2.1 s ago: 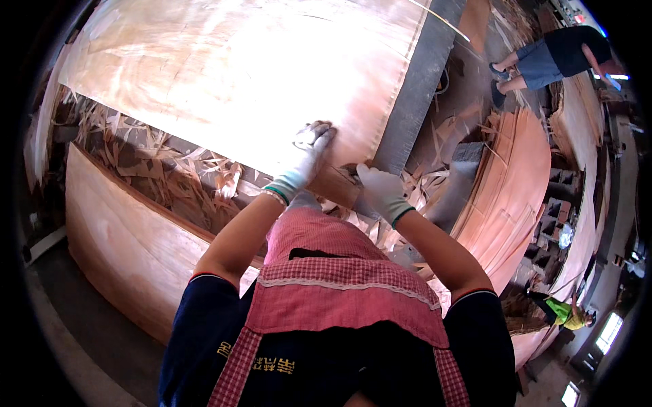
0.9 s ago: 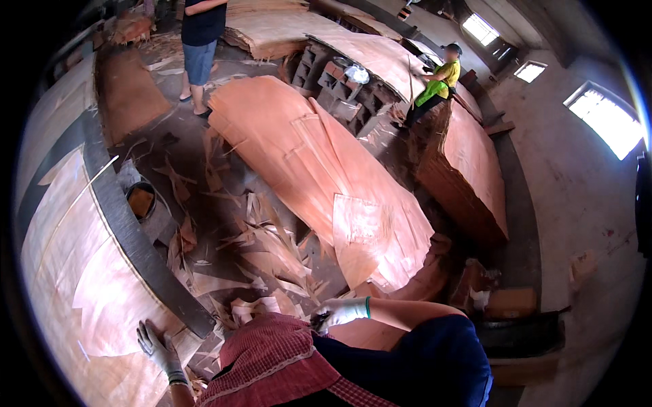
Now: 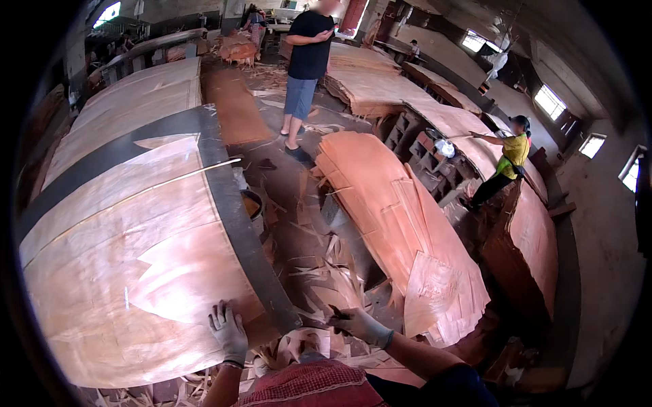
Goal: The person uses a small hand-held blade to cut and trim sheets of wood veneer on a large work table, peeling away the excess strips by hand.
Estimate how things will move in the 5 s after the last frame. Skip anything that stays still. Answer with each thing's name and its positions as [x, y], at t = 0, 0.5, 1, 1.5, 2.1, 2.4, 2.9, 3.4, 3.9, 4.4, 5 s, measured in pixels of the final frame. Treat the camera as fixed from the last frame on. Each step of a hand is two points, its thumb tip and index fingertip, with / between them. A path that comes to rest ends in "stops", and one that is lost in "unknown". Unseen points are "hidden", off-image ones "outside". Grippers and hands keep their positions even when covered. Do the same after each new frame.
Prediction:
small dark hand blade: [338, 316] [272, 334] [280, 343] [285, 324] [224, 225] [225, 225] [149, 250] [262, 266] [364, 247] [314, 185] hidden
long thin bamboo stick: [110, 207] [110, 207] [110, 207] [110, 207] [110, 207] [110, 207] [110, 207] [110, 207] [110, 207] [110, 207] [127, 196]
left hand: [237, 318]/[226, 303] [251, 334]/[261, 330] [249, 329]/[247, 326] [253, 325]/[247, 309] [206, 247]/[202, 232] [212, 240]/[213, 226] [139, 269]/[132, 253] [139, 280]/[129, 270] [246, 245]/[241, 233] [238, 203]/[232, 195] [208, 175]/[207, 170]
right hand: [332, 322]/[332, 325] [269, 342]/[263, 333] [273, 349]/[275, 347] [292, 329]/[292, 322] [217, 230]/[221, 234] [222, 230]/[229, 230] [142, 257]/[148, 260] [249, 255]/[252, 263] [351, 240]/[352, 249] [313, 189]/[312, 186] [208, 134]/[211, 135]

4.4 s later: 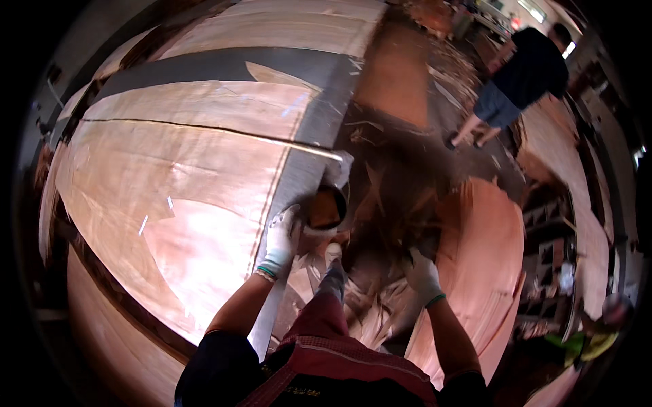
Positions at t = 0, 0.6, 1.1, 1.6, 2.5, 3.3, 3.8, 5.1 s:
small dark hand blade: [410, 254] hidden hidden hidden [448, 154] [401, 180] [345, 206] [182, 350]
long thin bamboo stick: [188, 126] [196, 134] [155, 125] stops
small pointed veneer offcut: [277, 76] [276, 81] [359, 115] hidden hidden hidden hidden hidden
left hand: [298, 221]/[298, 206] [298, 152]/[302, 144] [358, 202]/[356, 198] [369, 187]/[368, 185] [416, 174]/[412, 157] [320, 216]/[314, 217] [348, 211]/[346, 211] [148, 348]/[141, 341]
right hand: [404, 259]/[408, 252] [335, 94]/[339, 97] [427, 190]/[430, 187] [387, 179]/[384, 168] [440, 154]/[435, 149] [392, 181]/[393, 183] [342, 205]/[336, 204] [181, 359]/[178, 353]

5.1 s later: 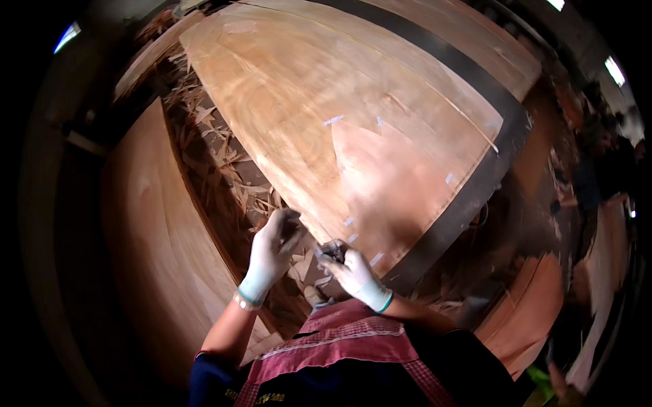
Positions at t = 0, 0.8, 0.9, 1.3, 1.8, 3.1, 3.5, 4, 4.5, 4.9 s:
small dark hand blade: [332, 251] [341, 198] [371, 182] [390, 156] [419, 178] [378, 148] [378, 149] [383, 152] [389, 153] [389, 155]
left hand: [299, 229]/[296, 216] [335, 175]/[337, 161] [333, 172]/[337, 160] [370, 150]/[380, 142] [391, 117]/[399, 113] [363, 138]/[368, 132] [366, 140]/[370, 134] [366, 139]/[371, 135] [366, 140]/[376, 135] [371, 142]/[381, 138]
right hand: [322, 260]/[321, 252] [345, 201]/[347, 203] [363, 184]/[364, 190] [388, 155]/[392, 158] [420, 163]/[415, 169] [373, 147]/[380, 151] [375, 148]/[382, 151] [380, 149]/[385, 155] stops

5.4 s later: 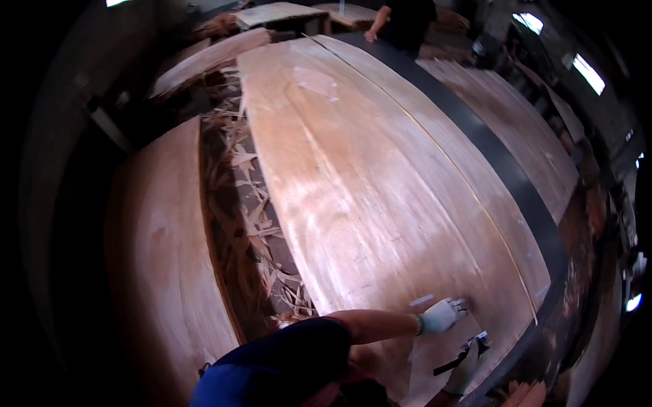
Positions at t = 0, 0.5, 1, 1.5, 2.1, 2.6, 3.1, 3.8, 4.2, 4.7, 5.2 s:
small dark hand blade: [461, 358] [372, 279] [243, 138] [246, 97] [236, 61] [229, 35] [255, 37] [231, 43] [246, 37] [277, 25] [291, 44]
long notched reddish veneer piece: [277, 92] [277, 92] [277, 92] [277, 92] [244, 56] [219, 45] [233, 34] [214, 43] [232, 33] hidden hidden
white tape strip: [481, 335] [378, 253] [236, 131] [241, 92] [236, 56] [246, 43] [253, 36] [248, 35] [245, 34] [279, 21] [325, 35]
left hand: [453, 320]/[464, 315] [236, 244]/[237, 233] [183, 158]/[185, 157] [244, 111]/[246, 115] [198, 64]/[200, 67] [189, 36]/[189, 38] [202, 16]/[202, 17] [181, 42]/[182, 41] [236, 38]/[239, 38] [278, 22]/[280, 23] [327, 34]/[333, 36]
right hand: [478, 341]/[476, 339] [373, 254]/[375, 254] [236, 138]/[239, 134] [241, 98]/[242, 97] [235, 59]/[236, 59] [229, 34]/[230, 35] [252, 36]/[254, 37] [228, 44]/[230, 44] [245, 36]/[246, 38] [277, 24]/[282, 24] [295, 42]/[294, 46]

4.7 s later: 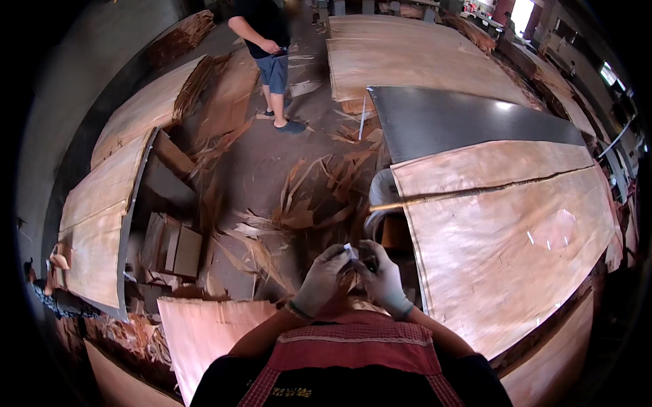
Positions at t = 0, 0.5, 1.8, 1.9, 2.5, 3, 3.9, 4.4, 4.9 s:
small dark hand blade: [368, 263] [440, 238] [410, 177] [410, 177] [423, 200] [433, 220] [406, 189] [401, 214] [362, 232]
long thin bamboo stick: [520, 182] [520, 182] [520, 182] [520, 182] [508, 176] [515, 169] [485, 154] [465, 145] [491, 140]
white tape strip: [349, 251] [381, 148] [395, 142] [395, 141] [386, 143] stops
left hand: [342, 254]/[350, 249] [382, 144]/[380, 138] [383, 180]/[388, 165] [386, 176]/[394, 157] [385, 165]/[384, 164] [394, 166]/[391, 168] [372, 181]/[368, 183] [367, 172]/[361, 169] [303, 214]/[301, 208]
right hand: [357, 263]/[364, 245] [429, 228]/[433, 233] [401, 170]/[401, 173] [401, 171]/[403, 172] [426, 194]/[430, 198] [437, 192]/[441, 197] [398, 187]/[399, 183] [394, 209]/[391, 213] [379, 214]/[373, 217]

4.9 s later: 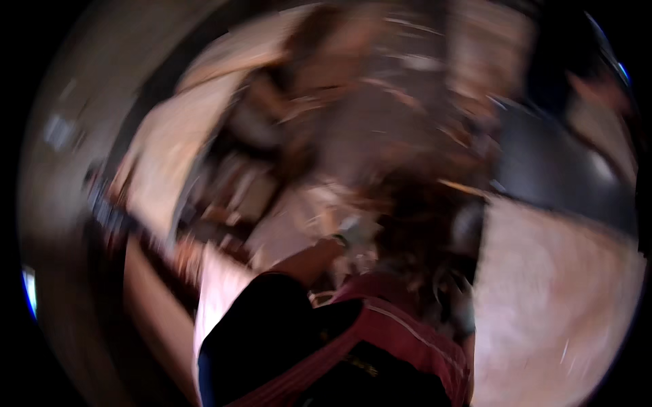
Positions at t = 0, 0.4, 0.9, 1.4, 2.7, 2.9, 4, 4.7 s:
small dark hand blade: [424, 286] [384, 286] [331, 294] [371, 304] [450, 306] [466, 298] [513, 325] [535, 359]
curved reddish veneer patch piece: hidden hidden hidden hidden [386, 319] [372, 294] [569, 259] [549, 263]
left hand: [377, 229]/[377, 220] [304, 307]/[299, 301] [241, 311]/[240, 307] [261, 297]/[263, 286] [310, 303]/[313, 294] [320, 266]/[319, 259] unknown
right hand: [449, 277]/[443, 275] [377, 290]/[375, 289] [329, 304]/[335, 301] [361, 310]/[365, 308] [434, 305]/[439, 293] [459, 304]/[464, 291] [532, 312]/[524, 313] [540, 338]/[536, 340]

